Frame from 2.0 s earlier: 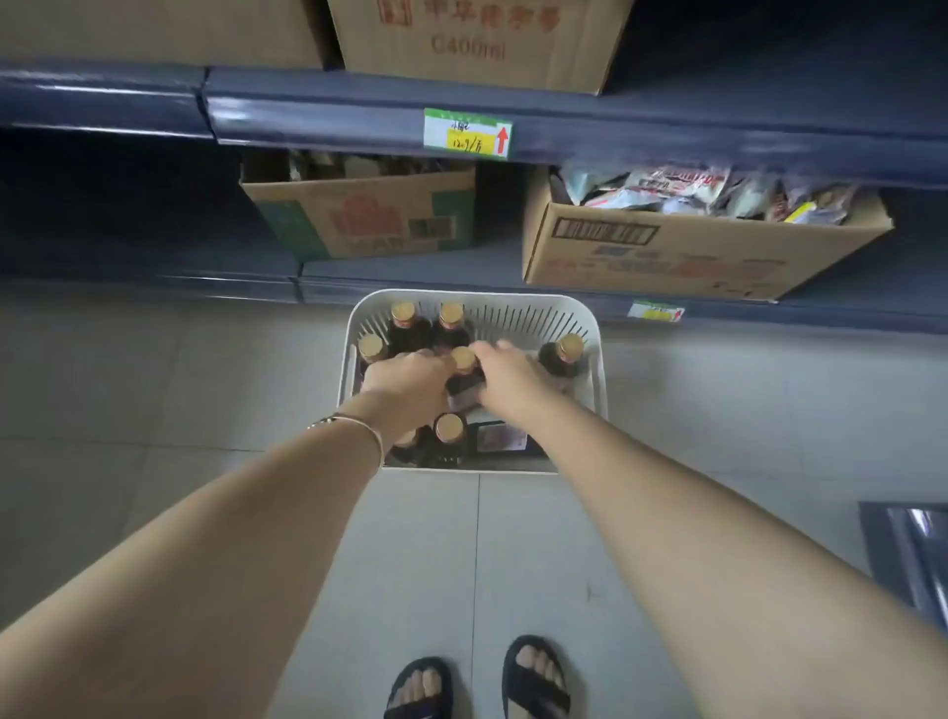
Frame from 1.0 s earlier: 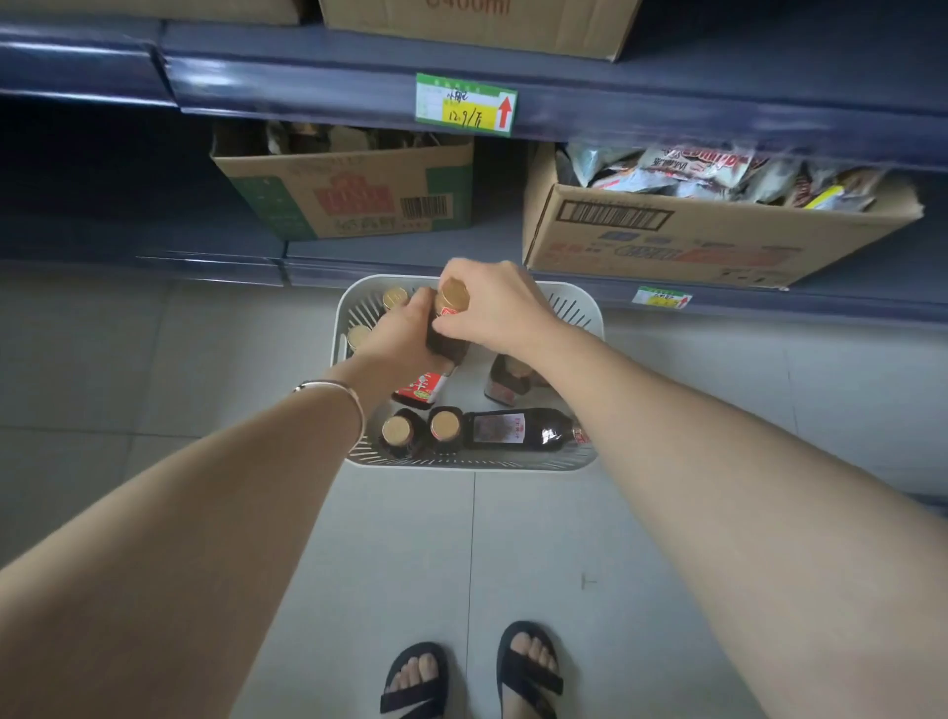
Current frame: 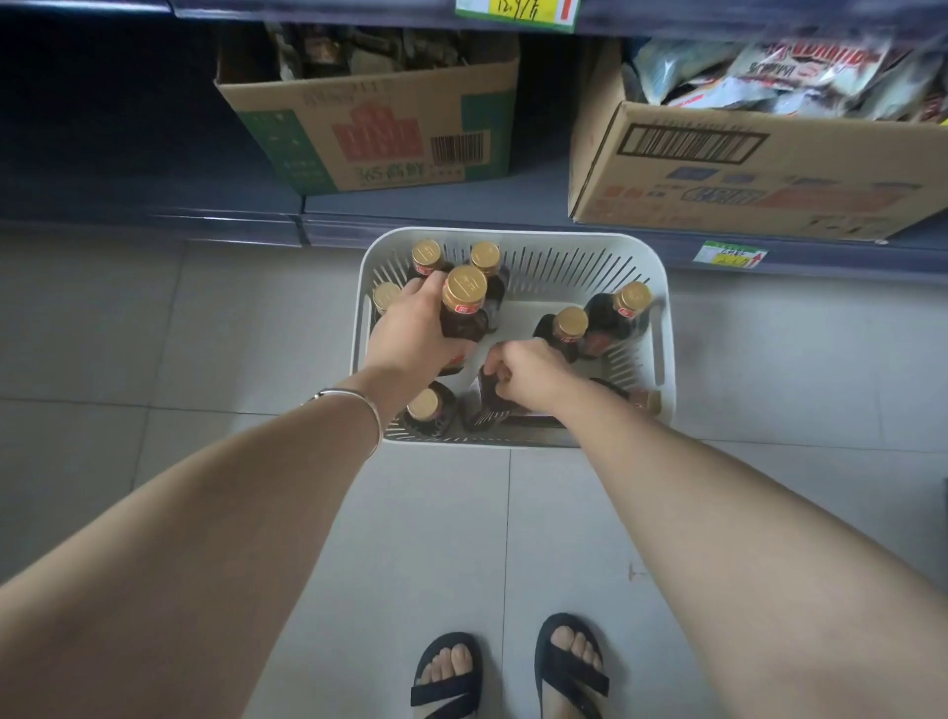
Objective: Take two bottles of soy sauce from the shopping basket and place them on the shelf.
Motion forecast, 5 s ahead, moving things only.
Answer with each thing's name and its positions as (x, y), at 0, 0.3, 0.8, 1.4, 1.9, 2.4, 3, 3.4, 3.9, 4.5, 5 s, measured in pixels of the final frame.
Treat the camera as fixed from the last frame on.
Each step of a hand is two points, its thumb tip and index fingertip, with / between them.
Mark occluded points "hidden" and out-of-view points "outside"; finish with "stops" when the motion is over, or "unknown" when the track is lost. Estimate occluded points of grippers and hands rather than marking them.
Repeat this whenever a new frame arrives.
dark soy sauce bottle with red label and gold cap: (490, 393) (486, 379) (497, 365) hidden hidden hidden hidden hidden hidden hidden hidden
right hand: (507, 381)/(486, 375) (490, 378)/(497, 336) (483, 358)/(502, 351) outside unknown

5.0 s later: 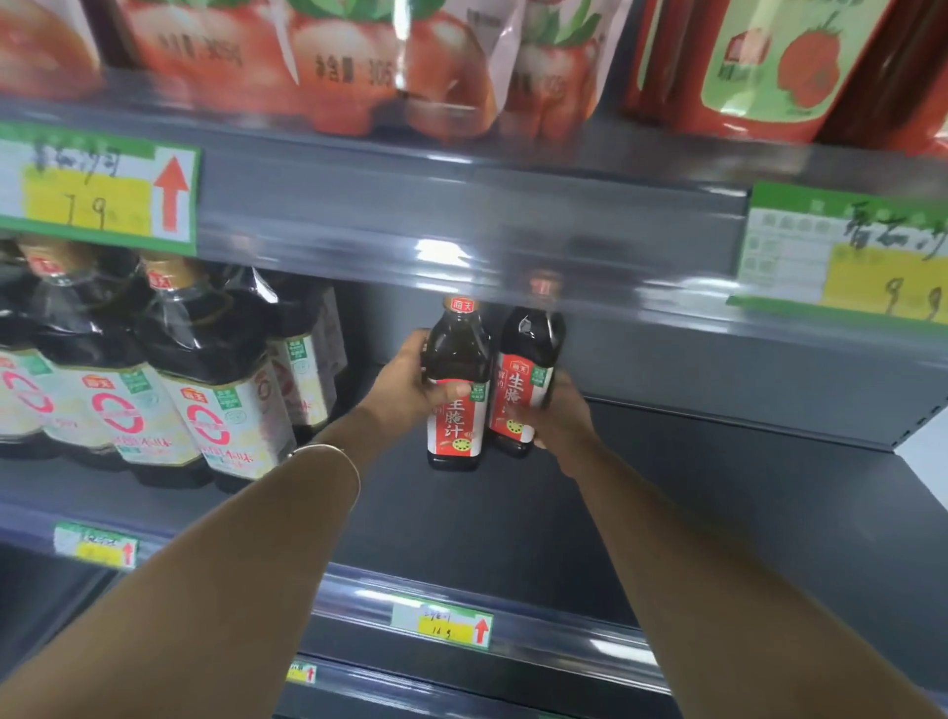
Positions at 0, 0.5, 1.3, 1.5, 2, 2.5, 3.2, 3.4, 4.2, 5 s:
dark soy sauce bottle with red label and gold cap: (456, 388) (459, 367) (455, 363) (455, 362) (481, 351) (480, 353) (479, 341) stops
dark soy sauce bottle with red label and gold cap: (526, 368) (499, 371) (486, 328) stops
left hand: (467, 391)/(452, 345) (461, 417)/(455, 370) (456, 412)/(445, 375) (454, 408)/(445, 377) (468, 398)/(457, 370) (460, 425)/(428, 369) outside outside unknown
right hand: (500, 413)/(523, 389) (489, 397)/(510, 370) (509, 405)/(514, 379) (488, 449)/(478, 419) (470, 428)/(488, 407) (472, 447)/(499, 405) outside outside outside outside

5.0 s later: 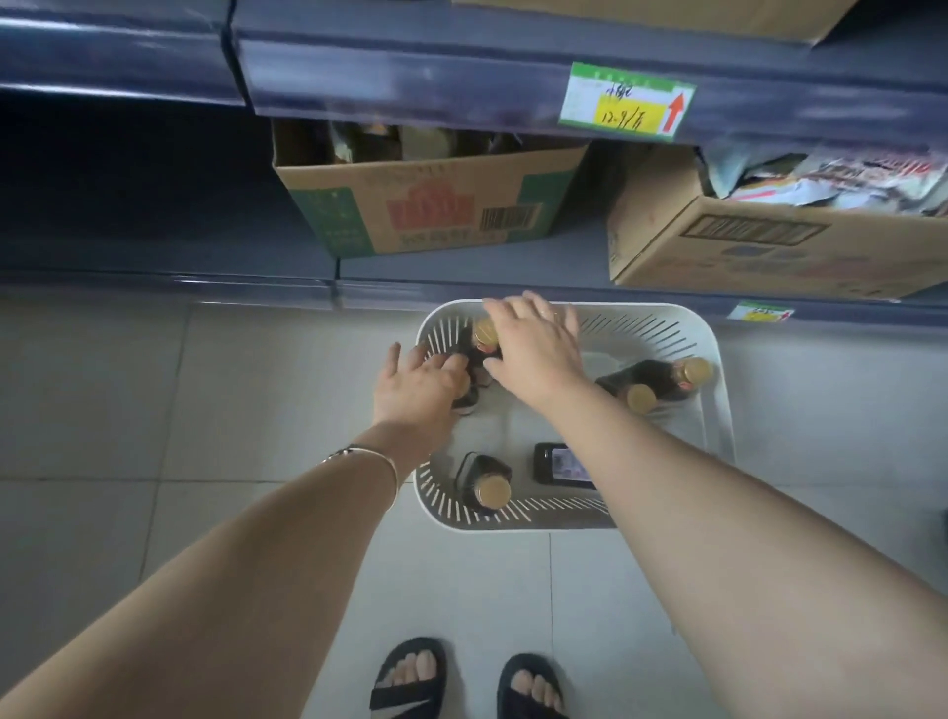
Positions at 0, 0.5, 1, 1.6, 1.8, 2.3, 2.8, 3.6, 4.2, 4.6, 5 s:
dark soy sauce bottle with red label and gold cap: (462, 393) (466, 403) (620, 408) hidden hidden hidden hidden hidden hidden hidden hidden
dark soy sauce bottle with red label and gold cap: (480, 348) (482, 359) (813, 261) hidden hidden hidden hidden hidden hidden hidden hidden
left hand: (449, 398)/(459, 356) (457, 407)/(459, 379) (636, 357)/(608, 308) unknown
right hand: (491, 354)/(487, 293) (482, 361)/(494, 335) (696, 257)/(762, 201) unknown

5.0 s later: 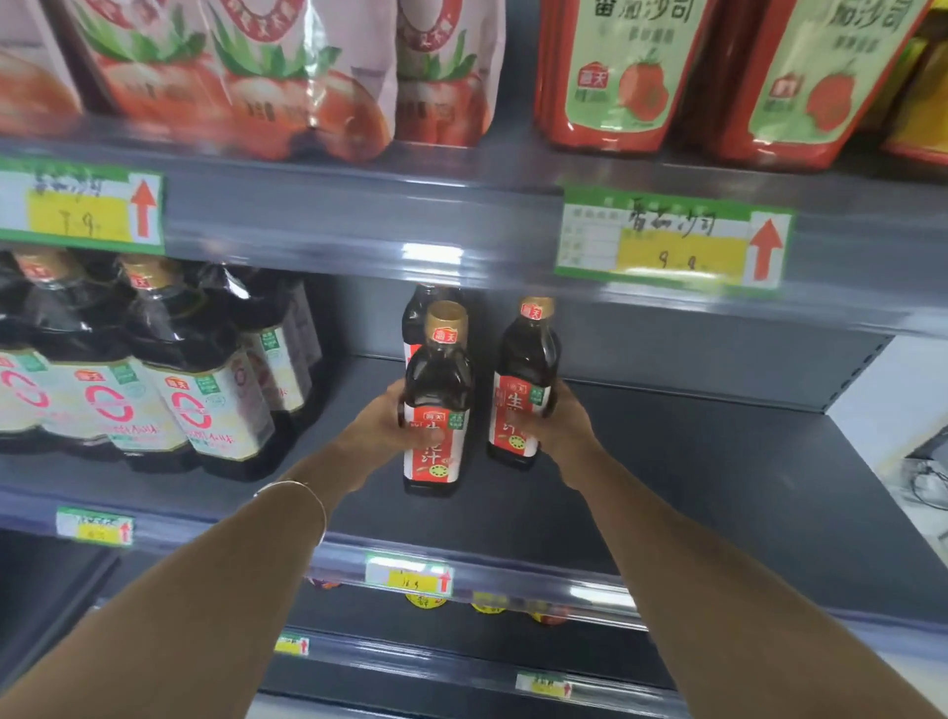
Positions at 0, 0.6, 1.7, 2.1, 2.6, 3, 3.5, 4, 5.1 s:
dark soy sauce bottle with red label and gold cap: (437, 403) (424, 400) (405, 402) stops
dark soy sauce bottle with red label and gold cap: (523, 385) (517, 361) (522, 367) (535, 369) (528, 337) (530, 336) (526, 349) stops
left hand: (446, 440)/(446, 399) (430, 440)/(432, 398) (428, 468)/(412, 474) (535, 438)/(515, 396) (523, 378)/(518, 363) (525, 402)/(519, 379) (398, 624)/(410, 590) outside outside
right hand: (503, 416)/(521, 391) (501, 389)/(520, 370) (506, 404)/(531, 390) (520, 409)/(542, 385) (517, 379)/(539, 359) (524, 388)/(548, 370) (506, 584)/(503, 559) outside outside

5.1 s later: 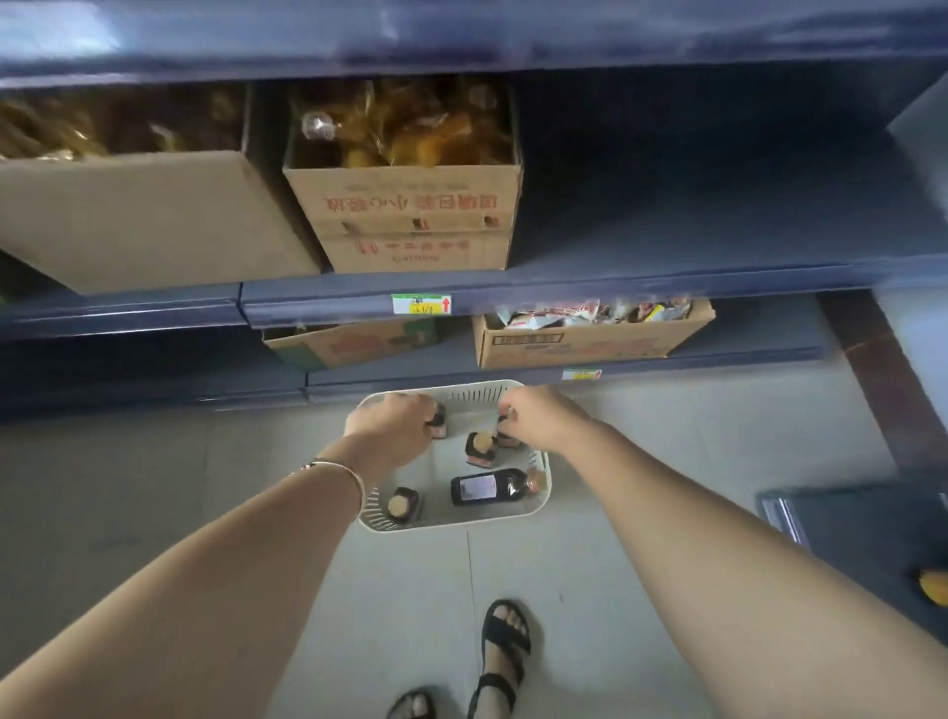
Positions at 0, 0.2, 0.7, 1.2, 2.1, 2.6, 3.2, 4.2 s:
dark soy sauce bottle with red label and gold cap: (436, 420) (436, 420) (435, 416) (445, 427) (456, 371) (531, 468) hidden hidden
dark soy sauce bottle with red label and gold cap: (480, 449) (480, 449) (476, 445) (475, 445) (533, 389) (789, 592) hidden hidden
left hand: (419, 419)/(428, 412) (418, 415)/(427, 407) (431, 427)/(428, 396) (453, 439)/(452, 414) (483, 375)/(474, 349) (659, 442)/(584, 367) unknown
right hand: (502, 420)/(494, 414) (475, 424)/(473, 416) (478, 458)/(483, 427) (464, 462)/(472, 440) (511, 396)/(522, 375) (769, 476)/(833, 407) unknown

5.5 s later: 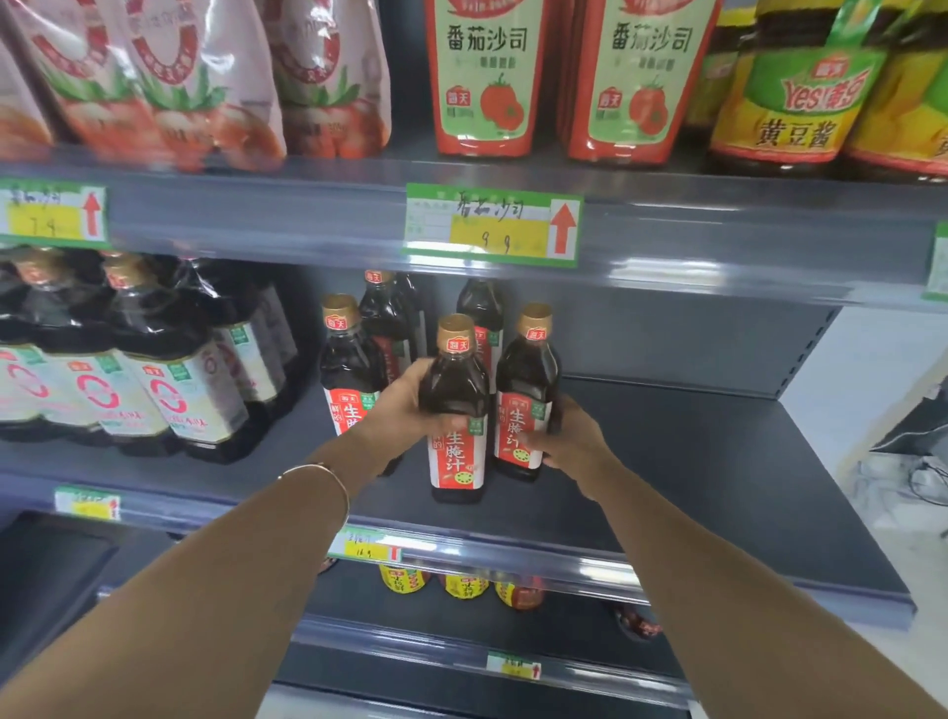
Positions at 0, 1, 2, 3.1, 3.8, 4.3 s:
dark soy sauce bottle with red label and gold cap: (526, 394) (485, 348) (485, 333) hidden hidden hidden
left hand: (464, 428)/(459, 377) (448, 434)/(449, 386) (368, 512)/(376, 484) outside outside outside
right hand: (515, 439)/(527, 411) (476, 403)/(486, 389) (490, 487)/(494, 464) outside outside outside

